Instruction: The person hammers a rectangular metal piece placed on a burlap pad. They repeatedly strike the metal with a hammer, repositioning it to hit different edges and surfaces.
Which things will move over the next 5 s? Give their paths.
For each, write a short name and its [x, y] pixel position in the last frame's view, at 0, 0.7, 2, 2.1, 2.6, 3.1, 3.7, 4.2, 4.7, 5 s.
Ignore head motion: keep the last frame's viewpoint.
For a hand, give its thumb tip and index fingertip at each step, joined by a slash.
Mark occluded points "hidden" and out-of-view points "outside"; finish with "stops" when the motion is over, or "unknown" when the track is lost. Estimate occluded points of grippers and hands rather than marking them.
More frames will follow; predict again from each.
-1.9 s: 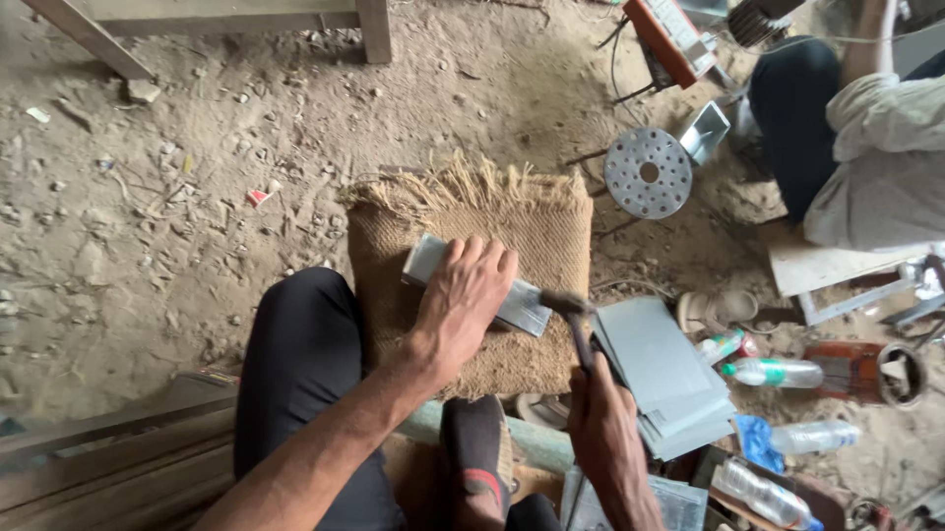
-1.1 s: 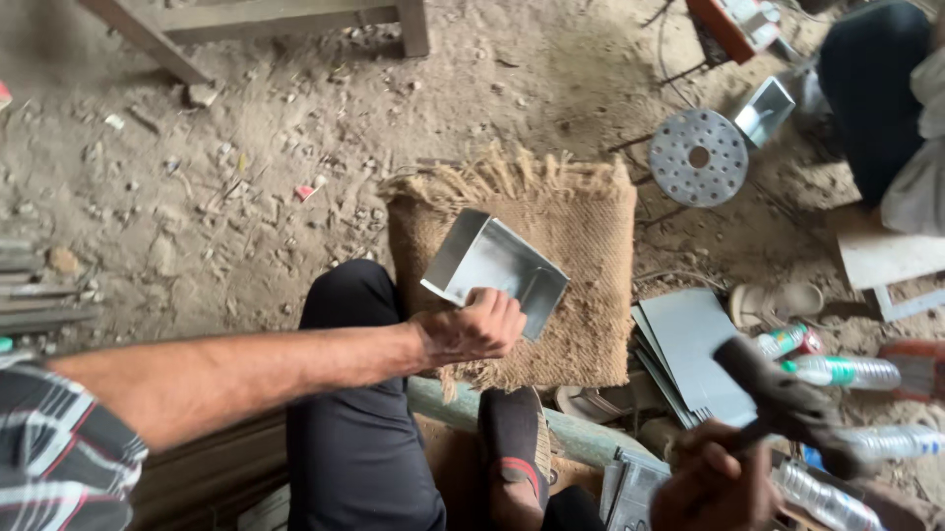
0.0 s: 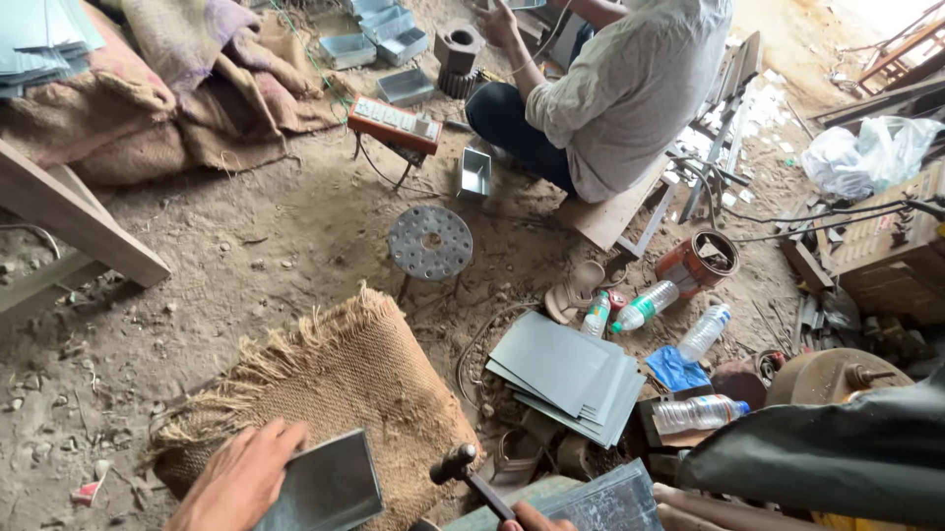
rectangular sheet-metal box: [316, 490] [290, 488] [288, 481] [291, 483] [303, 475] [297, 473] [302, 488] [335, 490] [338, 480] [331, 475]
ball-peen hammer: [475, 484] [455, 473] [364, 424] [356, 432] [390, 424] [357, 430] [425, 441] [499, 429] [486, 436] [458, 410]
left hand: [280, 466]/[307, 419] [316, 484]/[269, 443] [288, 447]/[282, 440] [288, 447]/[277, 443] [299, 442]/[287, 422] [296, 443]/[294, 420] [301, 477]/[240, 434] [383, 499]/[336, 432] [386, 498]/[336, 427] [387, 497]/[330, 420]
right hand: [506, 506]/[514, 520] [481, 509]/[473, 463] [410, 471]/[387, 432] [404, 475]/[377, 435] [410, 472]/[396, 431] [398, 466]/[380, 429] [450, 491]/[441, 445] [514, 490]/[517, 444] [496, 491]/[492, 456] [496, 477]/[478, 439]

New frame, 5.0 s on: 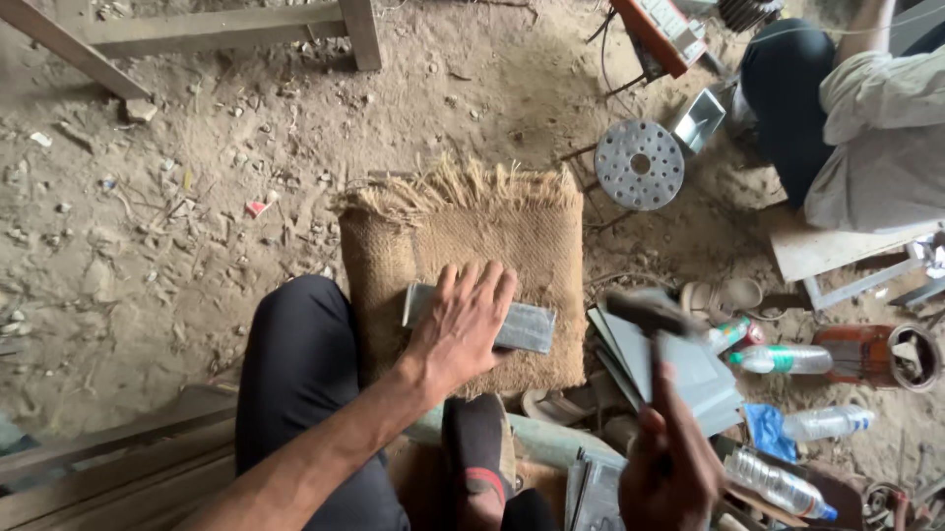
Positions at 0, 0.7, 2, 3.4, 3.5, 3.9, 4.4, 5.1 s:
rectangular sheet-metal box: [478, 317] [475, 326] [450, 344] [515, 409] [507, 412] [401, 276] [321, 164] [427, 277]
ball-peen hammer: [654, 342] [581, 344] [629, 377] [648, 344] [640, 336] [645, 320] [622, 341] [559, 315]
left hand: [510, 366]/[505, 273] [505, 367]/[504, 252] [479, 404]/[475, 348] [505, 319]/[507, 329] [488, 342]/[492, 363] [350, 236]/[379, 235] [292, 172]/[324, 144] [446, 241]/[443, 248]
right hand: [654, 422]/[663, 380] [618, 415]/[629, 377] [620, 435]/[646, 402] [599, 402]/[615, 382] [606, 397]/[613, 377] [637, 374]/[622, 372] [614, 391]/[600, 384] [579, 381]/[578, 332]

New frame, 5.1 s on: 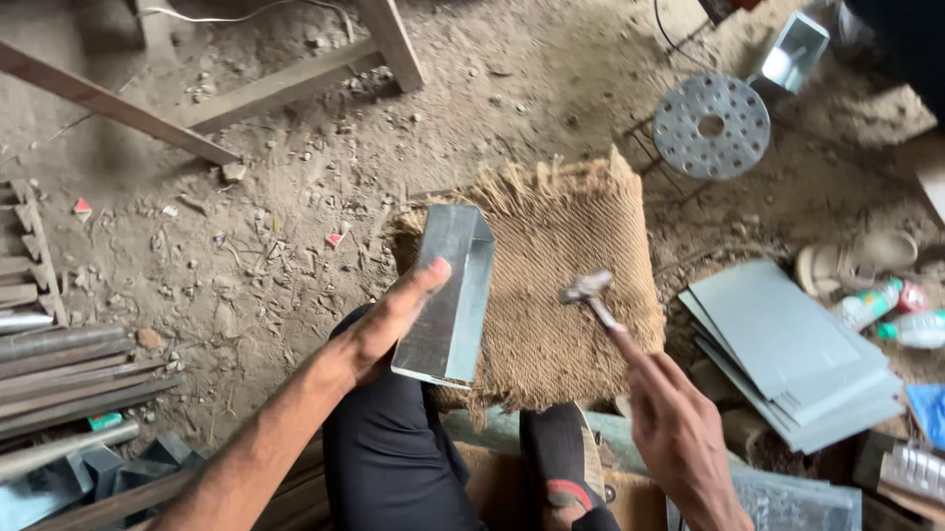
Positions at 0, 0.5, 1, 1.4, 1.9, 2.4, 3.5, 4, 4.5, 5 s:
rectangular sheet-metal box: [444, 296] [474, 305] [489, 306] [480, 303] [468, 302] [489, 332] [517, 314] [517, 313] [518, 312] [520, 344]
ball-peen hammer: [602, 313] [548, 303] [560, 275] [554, 274] [532, 278] [632, 309] [724, 339] [643, 304] [624, 354] [739, 368]
left hand: [443, 264]/[468, 262] [480, 270]/[477, 253] [495, 272]/[482, 250] [486, 267]/[475, 258] [476, 263]/[474, 263] [504, 331]/[460, 254] [556, 338]/[540, 284] [562, 336]/[537, 287] [567, 339]/[541, 280] [554, 396]/[536, 286]
right hand: [634, 383]/[625, 330] [584, 366]/[570, 310] [578, 344]/[575, 295] [573, 345]/[571, 290] [558, 345]/[548, 287] [639, 382]/[641, 333] [699, 411]/[713, 363] [652, 372]/[655, 323] [653, 427]/[647, 375] [725, 432]/[748, 391]

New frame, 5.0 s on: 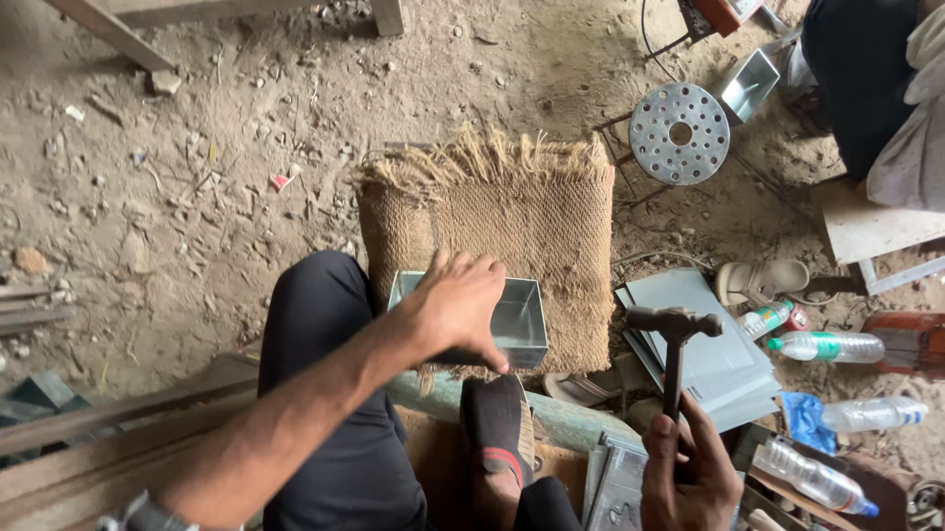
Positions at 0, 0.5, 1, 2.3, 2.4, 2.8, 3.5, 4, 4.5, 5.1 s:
rectangular sheet-metal box: [470, 319] [510, 180] [515, 171] [525, 172] [527, 185] [534, 171] [539, 175] [542, 171] [524, 208] [517, 191]
ball-peen hammer: [673, 357] [630, 311] [730, 231] [604, 245] [608, 273] [885, 350] [603, 258] [615, 276] [672, 359] [619, 310]
left hand: [499, 374]/[492, 261] [552, 220]/[491, 156] [540, 218]/[485, 156] [559, 209]/[495, 158] [560, 209]/[492, 151] [551, 188]/[528, 174] [561, 195]/[510, 149] [572, 212]/[512, 159] [551, 228]/[493, 163] [549, 232]/[472, 170]
right hand: [656, 414]/[677, 378] [631, 368]/[629, 358] [652, 293]/[661, 287] [630, 311]/[639, 321] [627, 321]/[644, 331] [688, 327]/[686, 326] [605, 307]/[617, 315] [613, 342]/[630, 334] [675, 409]/[648, 419] [643, 378]/[661, 325]

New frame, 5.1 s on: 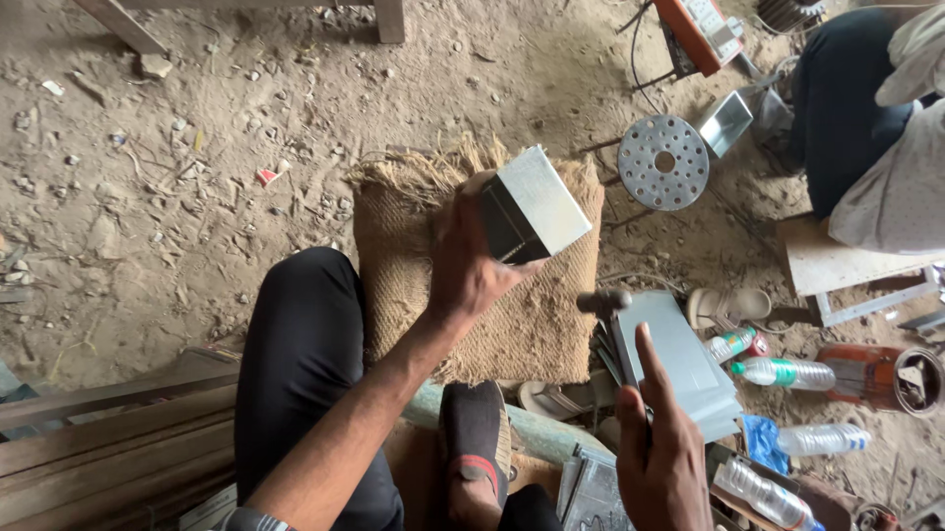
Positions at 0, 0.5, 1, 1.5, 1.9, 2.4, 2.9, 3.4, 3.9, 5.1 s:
rectangular sheet-metal box: [532, 207] [521, 209] [527, 202] [526, 202] [522, 202] [527, 198] [523, 197] [525, 192] [531, 202] [496, 296]
ball-peen hammer: [614, 330] [661, 322] [655, 247] [669, 234] [708, 237] [746, 249] [611, 253] [629, 252] [696, 273] [639, 369]
left hand: [556, 249]/[492, 180] [550, 243]/[483, 177] [551, 250]/[482, 176] [549, 244]/[480, 174] [549, 246]/[480, 174] [547, 238]/[484, 175] [550, 238]/[483, 167] [549, 235]/[480, 165] [551, 243]/[484, 170] [523, 305]/[513, 261]
right hand: [633, 399]/[653, 349] [654, 372]/[695, 304] [657, 313]/[667, 254] [662, 309]/[663, 250] [680, 313]/[697, 256] [688, 312]/[708, 253] [635, 320]/[621, 317] [633, 332]/[629, 271] [676, 328]/[687, 268] [638, 410]/[626, 395]

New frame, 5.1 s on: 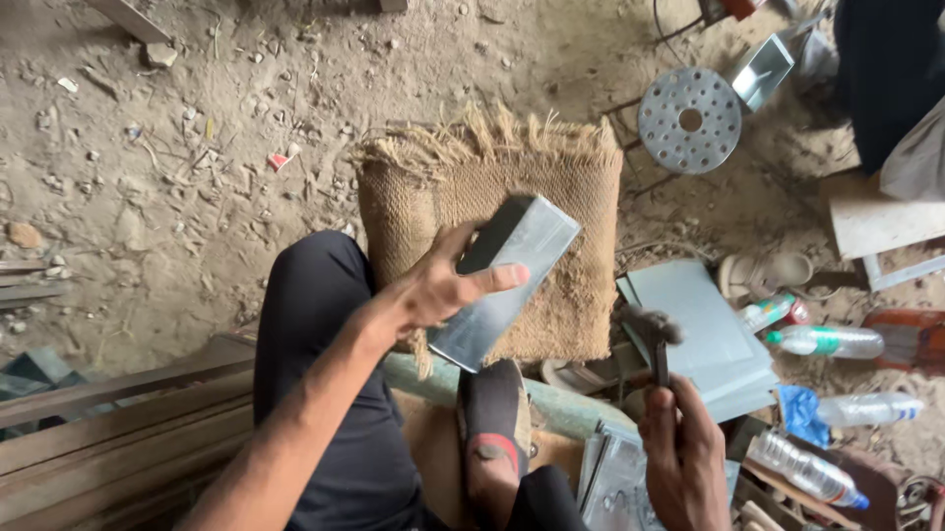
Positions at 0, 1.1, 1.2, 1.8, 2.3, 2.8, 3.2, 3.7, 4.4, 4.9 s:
rectangular sheet-metal box: [502, 280] [466, 279] [468, 279] [469, 282] [461, 289] [489, 298] [484, 298] [523, 189] [516, 180] [513, 164]
ball-peen hammer: [656, 351] [628, 255] [566, 253] [591, 213] [599, 213] [654, 287] [624, 345] [655, 322] [599, 225] [679, 225]
left hand: [529, 290]/[520, 244] [503, 286]/[472, 225] [502, 286]/[473, 230] [498, 286]/[472, 240] [500, 288]/[459, 222] [513, 290]/[479, 224] [509, 323]/[467, 241] [540, 238]/[493, 179] [544, 217]/[474, 147] [538, 217]/[467, 141]
right hand: [655, 392]/[643, 377] [616, 294]/[628, 253] [594, 287]/[598, 246] [588, 273]/[594, 230] [591, 254]/[606, 210] [637, 337]/[665, 290] [626, 383]/[643, 346] [652, 369]/[667, 322] [607, 282]/[610, 234] [650, 269]/[676, 216]

